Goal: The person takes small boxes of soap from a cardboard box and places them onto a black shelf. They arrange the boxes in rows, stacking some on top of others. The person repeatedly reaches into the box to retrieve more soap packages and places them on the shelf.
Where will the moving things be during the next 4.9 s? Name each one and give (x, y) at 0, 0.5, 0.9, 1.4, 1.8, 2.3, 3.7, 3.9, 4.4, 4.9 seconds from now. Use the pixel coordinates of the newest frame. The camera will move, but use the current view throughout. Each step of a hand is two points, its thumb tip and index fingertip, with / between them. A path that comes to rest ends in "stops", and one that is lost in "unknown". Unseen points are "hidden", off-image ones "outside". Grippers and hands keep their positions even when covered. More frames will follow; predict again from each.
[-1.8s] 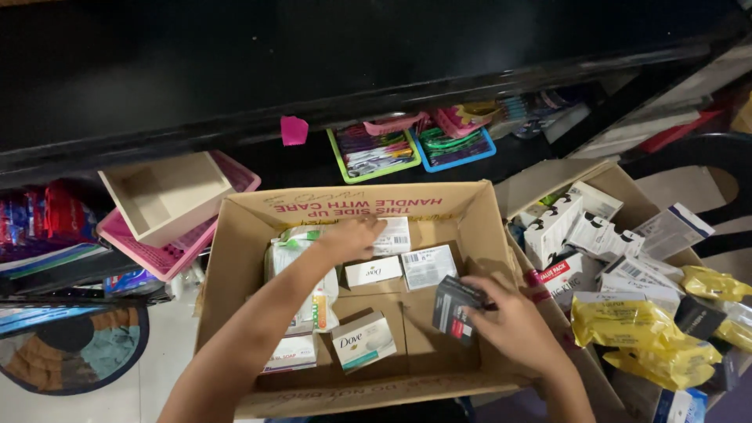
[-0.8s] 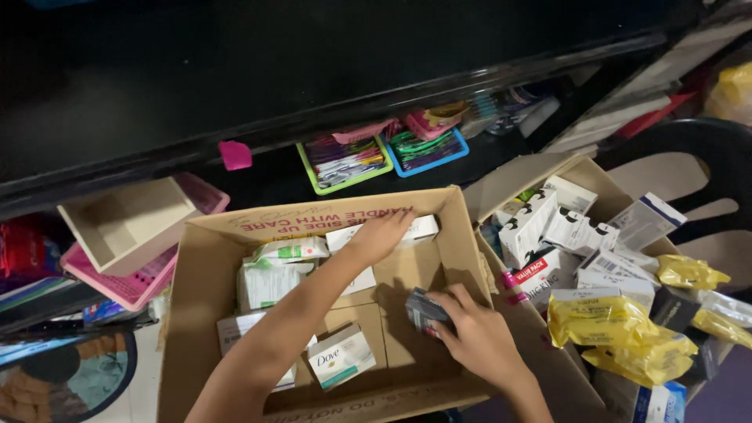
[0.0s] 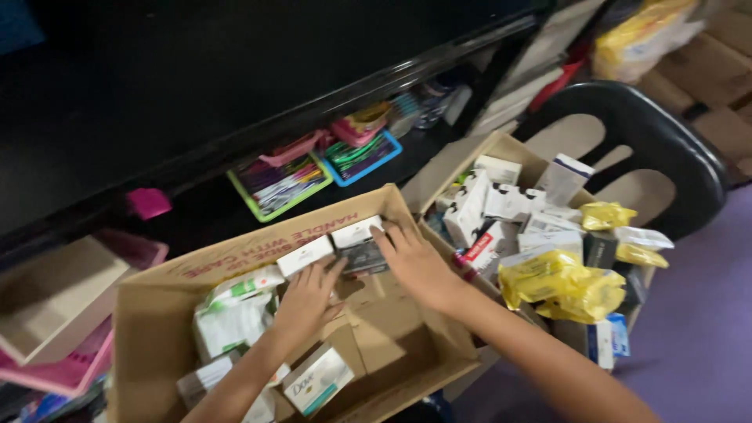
white Dove soap box: (297, 297) (297, 297) (305, 292) (313, 288) (296, 303) stops
yellow soap multipack: (538, 276) (538, 276) (529, 282) (451, 213) (451, 201) stops
yellow soap multipack: (585, 295) (585, 295) (585, 295) (585, 295) (553, 299) (484, 229) (472, 239) stops
white Dove soap box: hidden hidden hidden (522, 263) (522, 263) (522, 263) (379, 292) (379, 268) (371, 264) (371, 264)
white Dove soap box: hidden hidden hidden (557, 248) (557, 248) hidden (532, 257) (529, 259) (460, 308) (383, 297)
left hand: (343, 306)/(339, 259) (352, 273)/(348, 242) (332, 279)/(328, 246) (312, 291)/(311, 264) (286, 287)/(284, 258) (293, 289)/(292, 259) (372, 309)/(358, 288) (373, 287)/(359, 267) (441, 337)/(435, 267) (383, 311)/(368, 290)
right hand: (398, 262)/(379, 228) (632, 279)/(646, 251) (542, 307)/(519, 259) (460, 231)/(467, 202) (565, 323)/(555, 275) (508, 234)/(518, 213) (542, 270)/(538, 237) (537, 274)/(536, 242) (483, 327)/(477, 288) (546, 244)/(551, 209)

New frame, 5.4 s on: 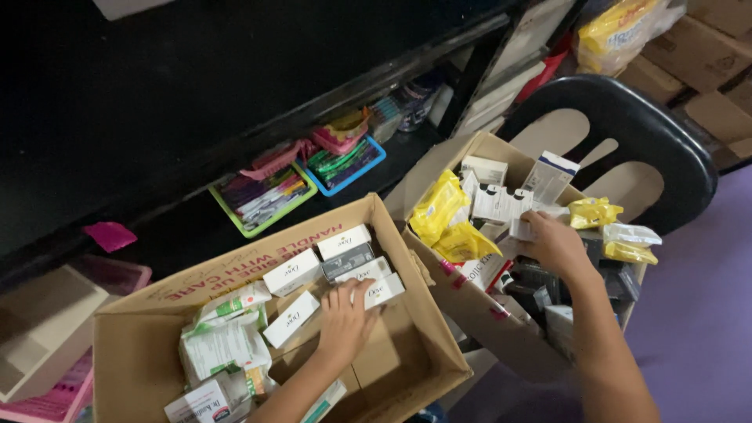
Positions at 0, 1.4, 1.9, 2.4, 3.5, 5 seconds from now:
white Dove soap box: (528, 227) (394, 303) (383, 313) stops
dark grey soap box: (589, 249) (589, 249) (579, 245) (513, 279) (359, 351) hidden
white Dove soap box with navy edge: (549, 179) (549, 179) (549, 179) (549, 179) (544, 183) (404, 356)
left hand: (377, 310)/(368, 281) (387, 323)/(388, 292) (360, 340)/(368, 303) (361, 346)/(358, 296) (347, 361)/(338, 321) (396, 381)/(394, 337)
right hand: (519, 244)/(524, 216) (595, 332)/(618, 310) (561, 249)/(601, 239) (542, 301)/(547, 262) (547, 189)/(556, 169) (542, 236)/(542, 209)

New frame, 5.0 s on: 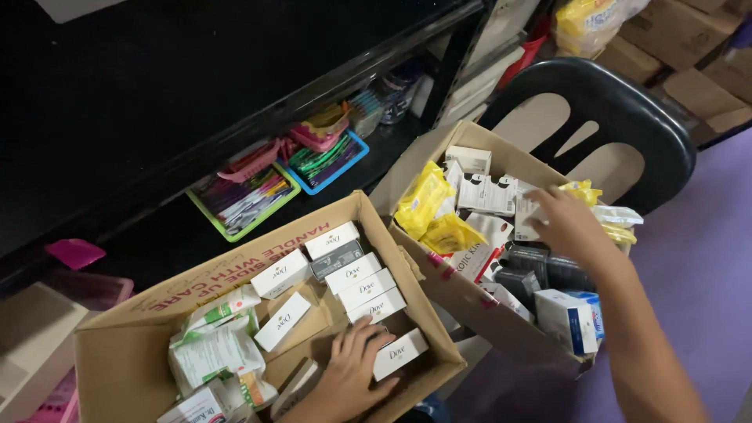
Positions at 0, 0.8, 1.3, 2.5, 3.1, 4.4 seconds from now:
cream white soap box: (530, 214) (481, 229) (323, 338) (340, 332) (320, 327) (320, 327)
dark grey soap box: (569, 273) (569, 273) (569, 273) (562, 262) (433, 340) (285, 261)
white Dove soap box with navy stripe: (565, 321) (565, 321) (565, 321) (565, 321) (565, 321) (332, 246)
left hand: (393, 379)/(388, 335) (336, 358)/(326, 319) (314, 366)/(299, 338) (356, 335)/(363, 311) (424, 364)/(418, 311) (285, 283)/(262, 254)
right hand: (527, 224)/(526, 198) (504, 253)/(500, 215) (376, 321)/(359, 284) (567, 270)/(570, 256) (488, 357)/(481, 309) (363, 246)/(353, 215)

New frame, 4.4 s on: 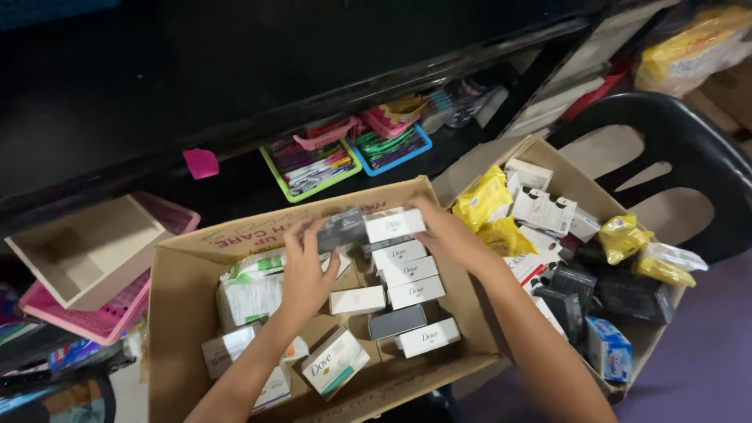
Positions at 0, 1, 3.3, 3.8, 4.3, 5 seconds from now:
white Dove soap box with navy stripe: (395, 224) (413, 232) stops
dark grey soap box: (638, 300) (622, 291) hidden hidden hidden (378, 376)
white Dove soap box with teal stripe: (529, 175) (529, 175) (529, 175) (529, 175) (517, 178) (357, 269)
left hand: (336, 251)/(323, 219) (364, 276)/(369, 249) unknown
right hand: (414, 235)/(412, 204) (624, 307)/(662, 291) (496, 238)/(503, 206) (544, 201)/(554, 190) (519, 193)/(539, 175) (412, 276)/(390, 271)

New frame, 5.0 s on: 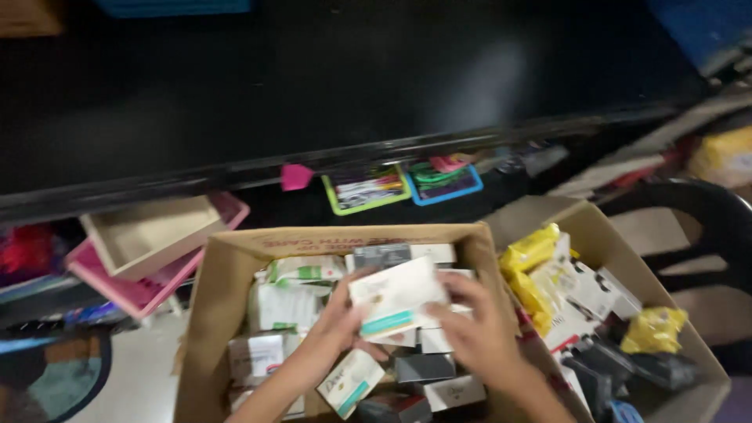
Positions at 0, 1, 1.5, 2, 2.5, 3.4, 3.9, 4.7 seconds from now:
white Dove soap box with teal stripe: (397, 298) (366, 290) (514, 144) (544, 3) outside outside outside outside
left hand: (356, 302)/(376, 277) (335, 284)/(340, 252) (456, 180)/(465, 111) (410, 124)/(398, 89) (406, 120)/(395, 91) (410, 121)/(399, 95) (410, 116)/(400, 100) (378, 301)/(384, 277)
right hand: (444, 316)/(426, 307) (403, 293)/(396, 271) (506, 188)/(520, 146) (557, 21)/(558, 5) (475, 1)/outside outside outside (463, 314)/(461, 255)

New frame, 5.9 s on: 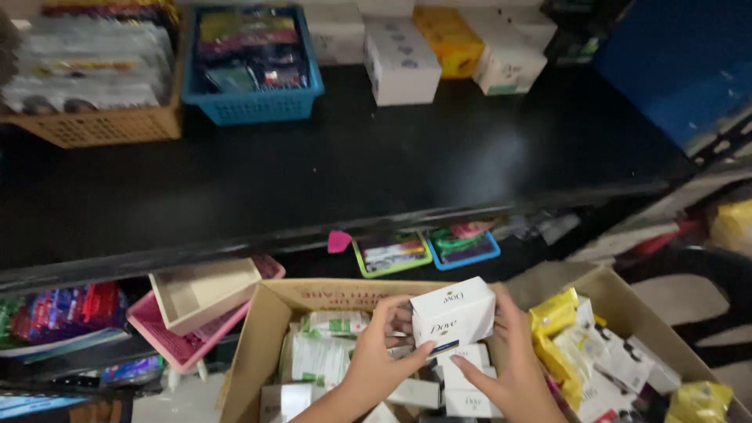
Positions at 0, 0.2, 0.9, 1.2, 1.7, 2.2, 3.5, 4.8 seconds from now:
dark grey Dove Men soap box with red label: (453, 325) (453, 325) (453, 325) (453, 325) (453, 325) (453, 325) (453, 325) (426, 309)
white Dove soap box with navy stripe: (452, 315) (478, 280) (607, 92) (563, 72) (547, 55) (545, 47) hidden hidden
left hand: (431, 348)/(411, 301) (448, 317)/(430, 265) (373, 185)/(367, 151) (363, 186)/(357, 157) (370, 188)/(367, 163) (374, 196)/(373, 171) (410, 330)/(422, 320) (403, 331)/(391, 293)
right hand: (457, 362)/(491, 294) (462, 337)/(515, 270) (576, 97)/(655, 83) (542, 71)/(603, 69) (532, 66)/(580, 48) (527, 56)/(546, 50) (503, 348)/(496, 329) (442, 338)/(458, 308)

